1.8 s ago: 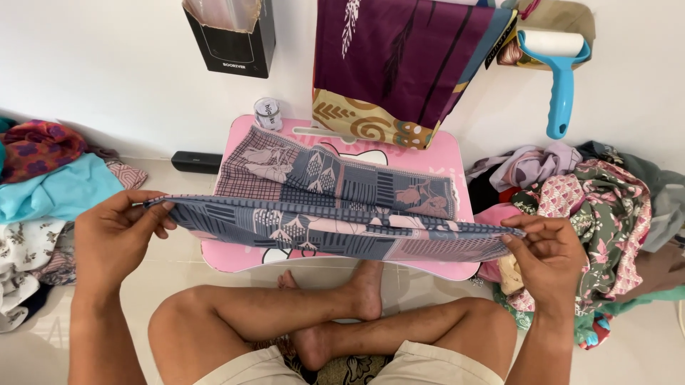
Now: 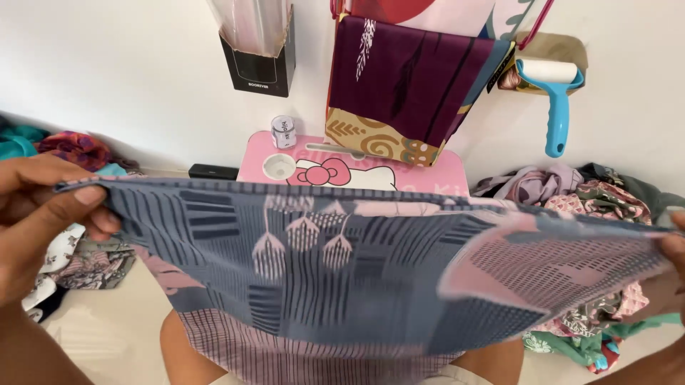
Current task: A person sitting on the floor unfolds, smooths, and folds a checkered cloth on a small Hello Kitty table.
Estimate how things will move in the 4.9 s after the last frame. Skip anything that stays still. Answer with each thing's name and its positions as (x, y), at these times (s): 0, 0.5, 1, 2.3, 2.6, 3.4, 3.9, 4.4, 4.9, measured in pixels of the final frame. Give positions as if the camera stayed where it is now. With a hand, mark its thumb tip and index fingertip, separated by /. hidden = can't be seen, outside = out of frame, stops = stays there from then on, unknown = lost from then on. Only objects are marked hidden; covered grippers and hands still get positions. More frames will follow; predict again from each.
pink and blue checkered cloth: (353, 273) (350, 269) (345, 254) (353, 270) (349, 282) (347, 229) (348, 242) (350, 225) (350, 236)
left hand: (89, 190)/(94, 181) (186, 217)/(189, 214) (242, 193)/(243, 193) (152, 186)/(141, 186) (239, 189)/(238, 188) (250, 152)/(251, 149) (247, 179)/(248, 177) (238, 185)/(240, 185) (245, 220)/(246, 208)

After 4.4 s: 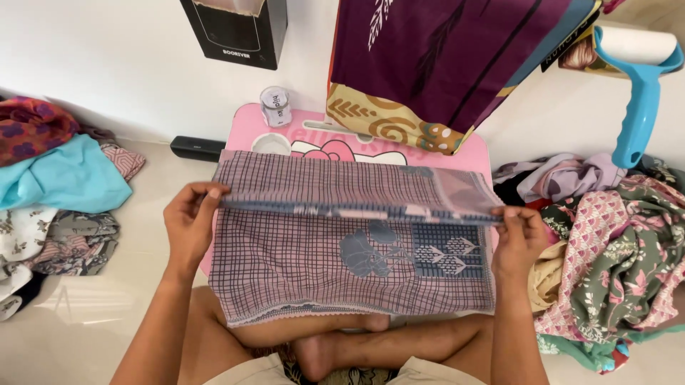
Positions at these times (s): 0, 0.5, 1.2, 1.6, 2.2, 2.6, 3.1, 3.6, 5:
pink and blue checkered cloth: (353, 235) (353, 244) (352, 235) (348, 229) (344, 242) (346, 248) (344, 238) stops
left hand: (219, 187)/(221, 187) (229, 226)/(231, 212) (293, 190)/(277, 162) (241, 232)/(191, 210) (218, 287)/(217, 308) (191, 294)/(193, 294) (230, 205)/(216, 204) (220, 214)/(211, 207) (220, 184)/(214, 184)
right hand: (505, 205)/(507, 207) (474, 232)/(484, 224) (411, 199)/(419, 174) (475, 253)/(505, 238) (465, 313)/(465, 310) (482, 317)/(485, 312) (465, 253)/(458, 235) (474, 241)/(466, 234) (489, 218)/(483, 204)

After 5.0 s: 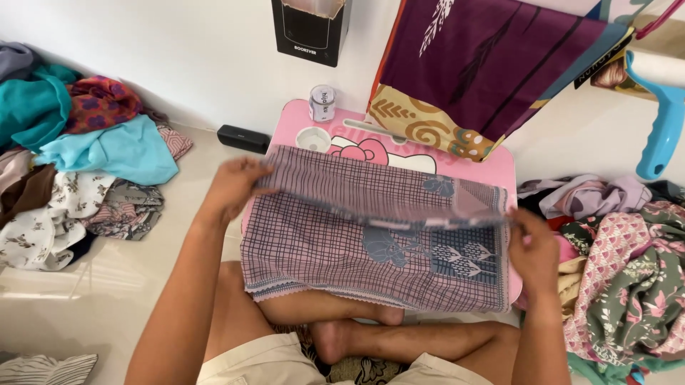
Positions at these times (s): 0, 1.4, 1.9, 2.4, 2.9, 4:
left hand: (273, 168)/(267, 168) (294, 131)/(297, 120) (265, 122)/(276, 142) (280, 153)/(266, 139) (276, 175)/(261, 141) (269, 222)/(241, 204)
right hand: (515, 226)/(510, 213) (303, 169)/(321, 112) (305, 152)/(298, 137) (350, 240)/(347, 213) (485, 243)/(480, 231) (483, 252)/(488, 237)

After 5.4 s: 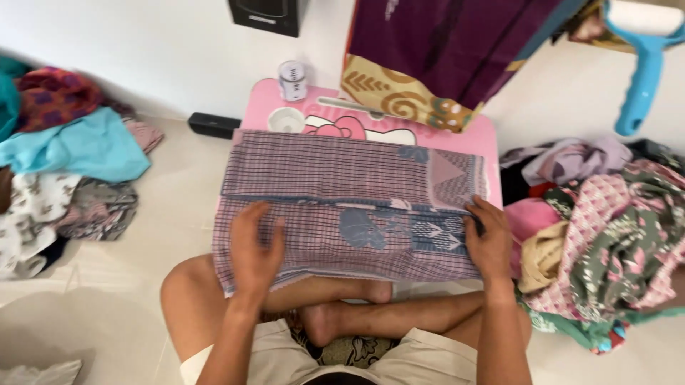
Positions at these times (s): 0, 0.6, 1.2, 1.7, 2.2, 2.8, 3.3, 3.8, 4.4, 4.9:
pink and blue checkered cloth: (353, 209) (345, 211) (345, 217) (345, 219) (342, 208) stops
left hand: (282, 220)/(270, 206) (416, 196)/(417, 198) (434, 213)/(428, 217) (456, 282)/(451, 236) (399, 230)/(404, 209) (400, 242)/(401, 226) (386, 233)/(384, 235) (387, 234)/(383, 226) (377, 230)/(376, 225) (389, 235)/(388, 234)
right hand: (466, 217)/(467, 207) (480, 261)/(530, 256) (467, 285)/(471, 274) (470, 229)/(463, 230) (418, 240)/(419, 215) (399, 239)/(417, 204) (406, 241)/(404, 236) (390, 256)/(393, 233) (395, 244)/(408, 226) (410, 240)/(417, 241)

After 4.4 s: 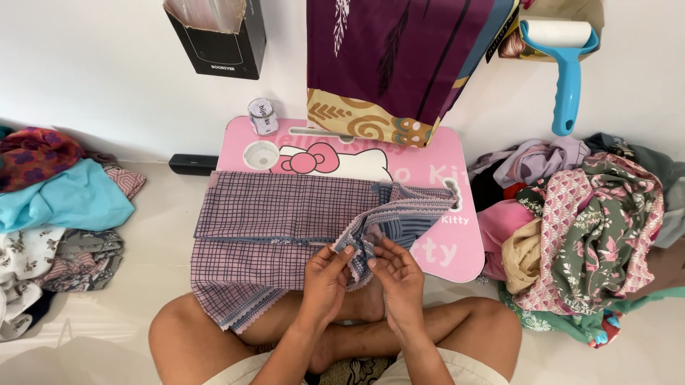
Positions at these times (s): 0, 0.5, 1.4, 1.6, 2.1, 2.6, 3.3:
pink and blue checkered cloth: (311, 234) (312, 234) (313, 234) (313, 234) (313, 232) (313, 231) (339, 216)
left hand: (351, 249)/(350, 244) (361, 252)/(361, 251) (373, 255)/(380, 252) (368, 252)/(374, 249) (370, 254)/(376, 255) (373, 255)/(379, 255) (107, 197)/(114, 196)
right hand: (371, 261)/(382, 241) (384, 255)/(390, 255) (377, 263)/(386, 243) (381, 260)/(385, 243) (389, 255)/(389, 242) (379, 262)/(384, 249) (566, 254)/(570, 255)

